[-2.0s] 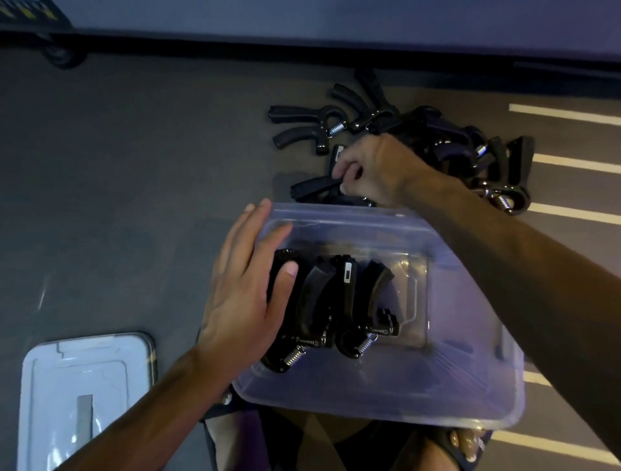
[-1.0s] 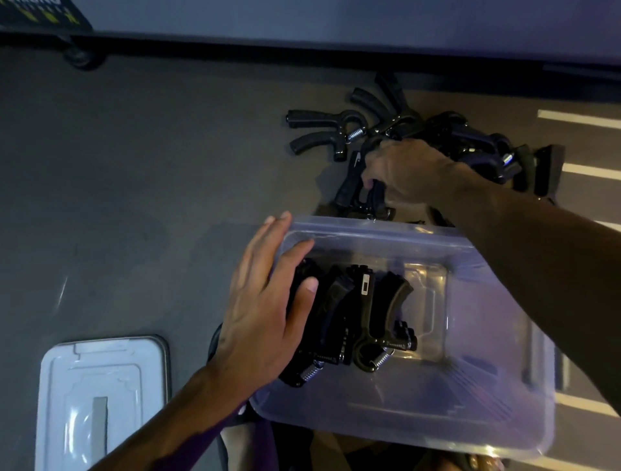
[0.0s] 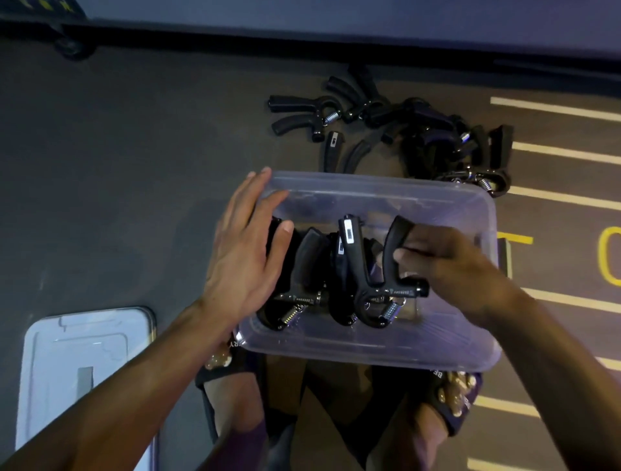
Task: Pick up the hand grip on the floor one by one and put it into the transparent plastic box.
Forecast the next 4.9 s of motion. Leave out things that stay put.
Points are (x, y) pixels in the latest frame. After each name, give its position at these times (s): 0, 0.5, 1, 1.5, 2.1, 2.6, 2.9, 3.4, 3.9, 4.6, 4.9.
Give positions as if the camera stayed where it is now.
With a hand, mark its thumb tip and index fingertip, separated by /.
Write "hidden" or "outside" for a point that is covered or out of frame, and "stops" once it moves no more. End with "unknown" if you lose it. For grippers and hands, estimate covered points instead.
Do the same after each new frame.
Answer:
black hand grip: (378, 277) (356, 280) (355, 279) (353, 279) (350, 269) (350, 269) (350, 269) (350, 269) hidden hidden hidden
black hand grip: (346, 157) (346, 157) (346, 157) (346, 157) (338, 158) (350, 161) (354, 124) (374, 273) (351, 279) (355, 274) (355, 274)
right hand: (398, 256)/(387, 253) (365, 279)/(371, 277) (355, 275)/(375, 280) (348, 291)/(376, 290) (347, 160)/(336, 159) (348, 160)/(348, 157) (357, 114)/(358, 114) (378, 266)/(380, 260) (356, 284)/(352, 270) (346, 138)/(340, 141) (310, 137)/(302, 116)

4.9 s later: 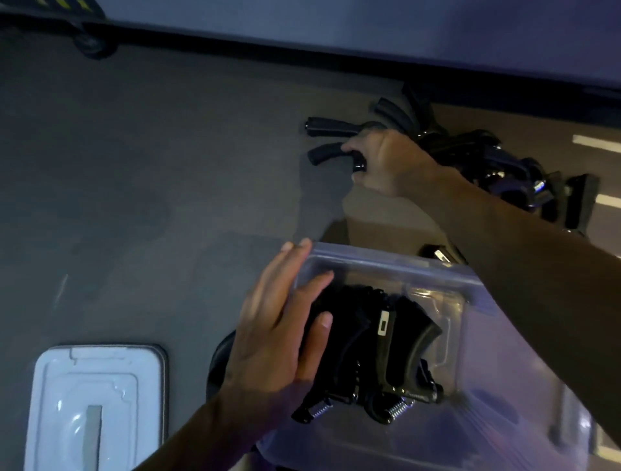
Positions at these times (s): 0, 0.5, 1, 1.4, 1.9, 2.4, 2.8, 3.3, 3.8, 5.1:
black hand grip: (347, 141) (351, 165) (452, 164) (430, 376) (397, 365) (393, 366) (394, 368) (400, 367) (400, 367) hidden
black hand grip: hidden hidden (492, 179) (492, 179) (492, 179) (492, 179) (492, 179) (492, 179) (439, 144) (412, 397)
right hand: (352, 177)/(345, 148) (365, 171)/(360, 151) (458, 216)/(471, 198) (457, 401)/(452, 400) (421, 392)/(423, 376) (389, 412)/(430, 401) (413, 417)/(431, 392) (460, 183)/(450, 175) (427, 159)/(432, 132) (401, 346)/(398, 334)

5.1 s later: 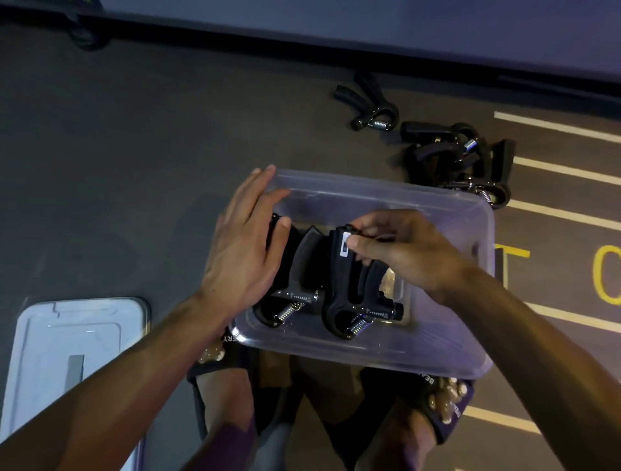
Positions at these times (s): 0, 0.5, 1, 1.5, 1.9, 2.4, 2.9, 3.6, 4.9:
black hand grip: (444, 142) (444, 142) (444, 142) (427, 134) (436, 141) (435, 82) (330, 172) (325, 183) (313, 210)
left hand: (282, 217)/(285, 193) (281, 217)/(285, 193) (284, 218)/(288, 195) (284, 217)/(286, 196) (284, 218)/(288, 194) (288, 220)/(286, 189) (305, 189)/(296, 172) (286, 193)/(283, 170) (300, 157)/(303, 174)
right hand: (348, 243)/(347, 236) (339, 288)/(342, 228) (412, 155)/(407, 145) (426, 163)/(422, 150) (427, 182)/(425, 162) (442, 58)/(461, 26) (299, 168)/(327, 142) (345, 187)/(343, 158) (380, 123)/(375, 124)

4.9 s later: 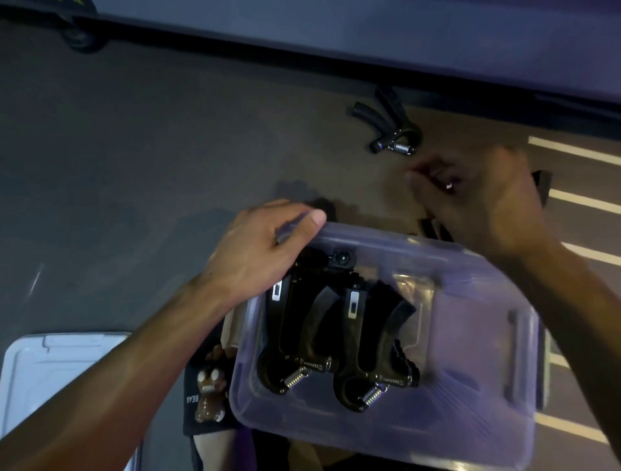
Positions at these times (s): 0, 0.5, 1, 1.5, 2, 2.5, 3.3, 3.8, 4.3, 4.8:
black hand grip: (388, 124) (385, 121) (386, 131) (375, 149) (436, 247) (396, 268) (389, 277) (397, 276) stops
black hand grip: (457, 209) (457, 209) (457, 209) (457, 209) (457, 209) (457, 209) (457, 209) (459, 203) (464, 193) (533, 196)
left hand: (317, 210)/(319, 221) (318, 198)/(323, 220) (316, 194)/(316, 220) (374, 186)/(357, 181) (417, 284)/(399, 257) (382, 271)/(380, 269) (362, 270)/(369, 262) (363, 234)/(376, 223) (363, 230)/(376, 221) (361, 261)/(374, 234)
right hand: (413, 175)/(406, 173) (384, 140)/(400, 121) (383, 164)/(409, 147) (379, 230)/(411, 158) (495, 270)/(489, 246) (427, 286)/(435, 268) (435, 294)/(441, 270) (446, 197)/(457, 186) (441, 196)/(461, 167) (525, 190)/(568, 184)

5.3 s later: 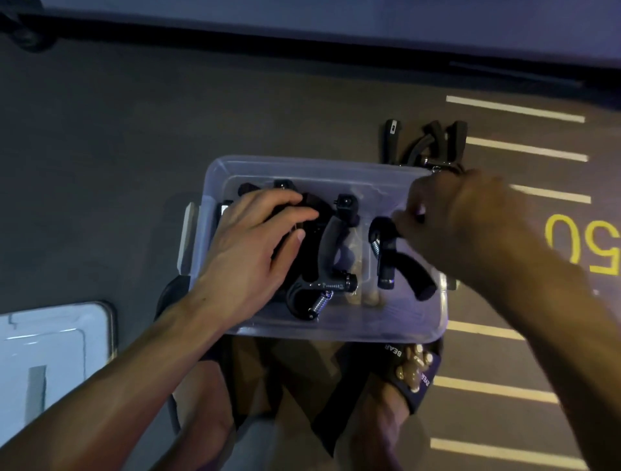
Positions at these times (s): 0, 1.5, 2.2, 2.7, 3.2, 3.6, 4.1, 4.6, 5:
black hand grip: (398, 254) (368, 285) stops
black hand grip: (404, 148) (404, 148) (396, 150) (420, 124) (411, 256) (385, 284) (382, 285) (388, 284) (388, 284)
black hand grip: (369, 164) (369, 164) (369, 164) (369, 164) (369, 164) (369, 164) (369, 164) (369, 164) (374, 183)
left hand: (297, 230)/(309, 212) (297, 207)/(310, 195) (298, 145)/(312, 137) (310, 182)/(321, 170) (336, 240)/(342, 228) (341, 238)/(346, 228) (337, 231)/(345, 219) (322, 208)/(333, 198) (308, 163)/(317, 158)
right hand: (419, 217)/(440, 214) (379, 176)/(386, 199) (379, 132)/(400, 119) (421, 104)/(440, 102) (411, 200)/(431, 198) (379, 235)/(390, 229) (381, 233)/(388, 252) (396, 170)/(397, 187) (362, 168)/(379, 164)

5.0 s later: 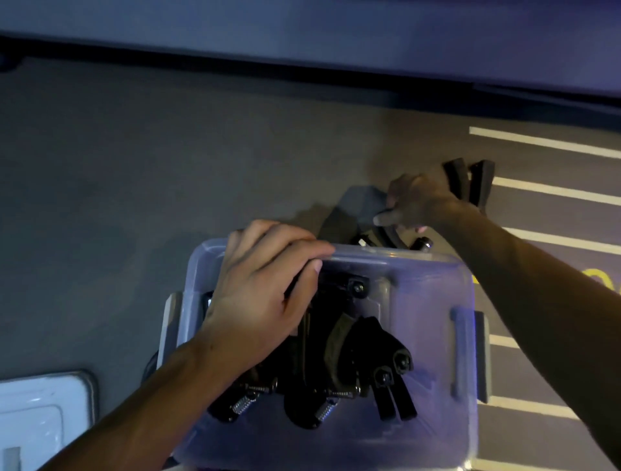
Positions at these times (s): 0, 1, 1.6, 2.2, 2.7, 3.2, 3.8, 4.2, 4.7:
black hand grip: (386, 236) (507, 255) (422, 356) (425, 376) (431, 376) stops
black hand grip: (469, 185) (469, 185) (469, 185) (469, 185) (466, 196) (457, 218) (555, 199) (470, 370) (398, 322)
left hand: (312, 255)/(323, 247) (371, 358)/(371, 335) (400, 383)/(391, 333) (410, 389)/(400, 338) (414, 362)/(417, 339) (387, 294)/(396, 284) (346, 313)/(359, 299) (334, 347)/(347, 331) (320, 338)/(335, 325)
right hand: (374, 221)/(393, 215) (534, 301)/(569, 301) (422, 396)/(454, 412) (424, 413)/(451, 415) (459, 220)/(474, 188) (460, 202)/(490, 205) (551, 197)/(557, 204) (478, 385)/(469, 356) (405, 315)/(398, 299)

